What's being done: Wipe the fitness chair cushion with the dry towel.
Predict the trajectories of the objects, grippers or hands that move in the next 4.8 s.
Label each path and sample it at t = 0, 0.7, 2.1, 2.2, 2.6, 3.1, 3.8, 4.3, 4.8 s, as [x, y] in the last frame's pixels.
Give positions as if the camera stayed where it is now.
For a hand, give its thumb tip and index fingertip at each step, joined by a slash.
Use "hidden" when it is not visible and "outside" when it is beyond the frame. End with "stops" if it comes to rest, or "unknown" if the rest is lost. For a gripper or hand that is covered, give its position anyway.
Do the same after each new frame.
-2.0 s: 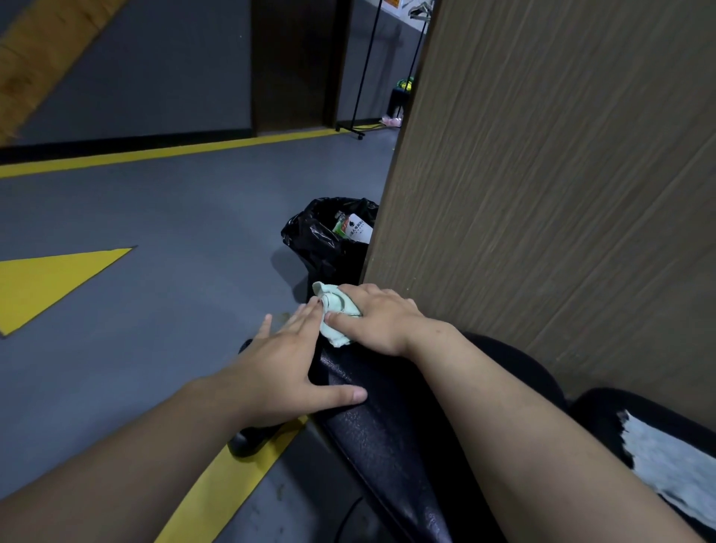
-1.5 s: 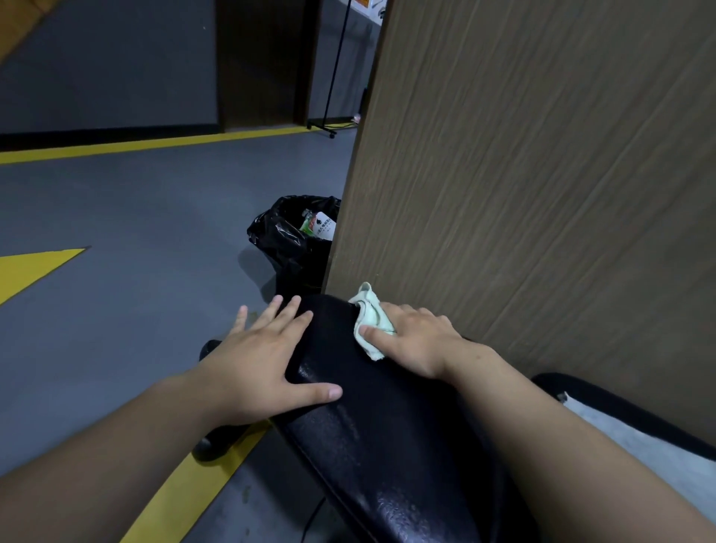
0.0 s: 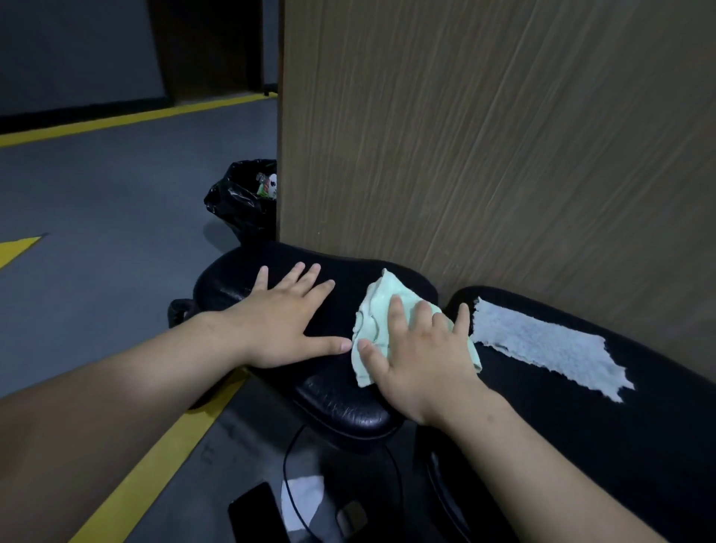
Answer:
light green towel: [394, 319] [385, 386] [262, 301] [248, 292] [224, 264] [223, 255] [280, 295] [341, 328] [350, 287]
left hand: [349, 345]/[333, 277] [296, 334]/[304, 284] [213, 287]/[220, 260] [198, 278]/[212, 260] [190, 270]/[181, 285] [218, 291]/[210, 259] [231, 310]/[221, 258] [245, 285]/[229, 247] [332, 290]/[345, 291]
right hand: [365, 338]/[399, 294] [364, 430]/[403, 371] [216, 327]/[250, 265] [203, 318]/[236, 253] [186, 280]/[208, 241] [201, 262]/[225, 241] [256, 330]/[275, 257] [301, 342]/[343, 286] [320, 306]/[356, 270]

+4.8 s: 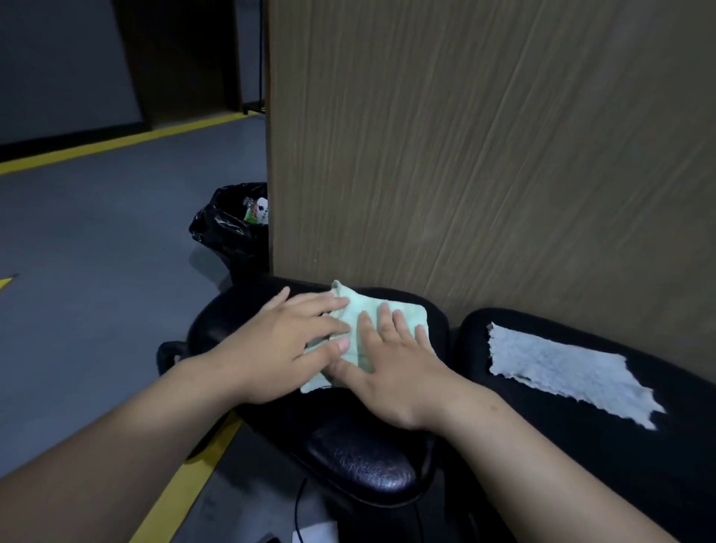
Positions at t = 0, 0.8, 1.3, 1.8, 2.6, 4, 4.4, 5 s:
light green towel: [360, 328] [361, 366] [383, 358] [382, 358] [439, 341] outside outside outside
left hand: [342, 336]/[353, 330] [362, 323]/[357, 316] [372, 317]/[355, 308] [352, 316]/[351, 315] [416, 350]/[427, 282] outside outside outside
right hand: [330, 354]/[363, 305] [388, 339]/[411, 326] [422, 320]/[431, 305] [425, 312]/[434, 310] [469, 355]/[474, 306] outside outside outside

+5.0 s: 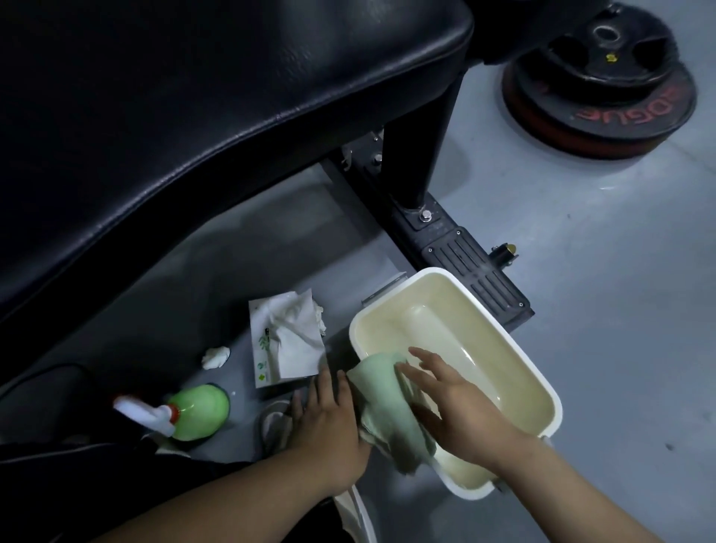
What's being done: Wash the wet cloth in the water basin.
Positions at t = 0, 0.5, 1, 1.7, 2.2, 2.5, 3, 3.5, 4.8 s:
light green towel: [389, 409] [365, 400] stops
frayed gray cloth: outside outside outside outside outside outside outside outside [528, 309]
left hand: [367, 428]/[338, 360] [362, 403]/[356, 316] outside outside outside outside outside unknown
right hand: [413, 405]/[398, 364] [398, 394]/[410, 311] outside unknown

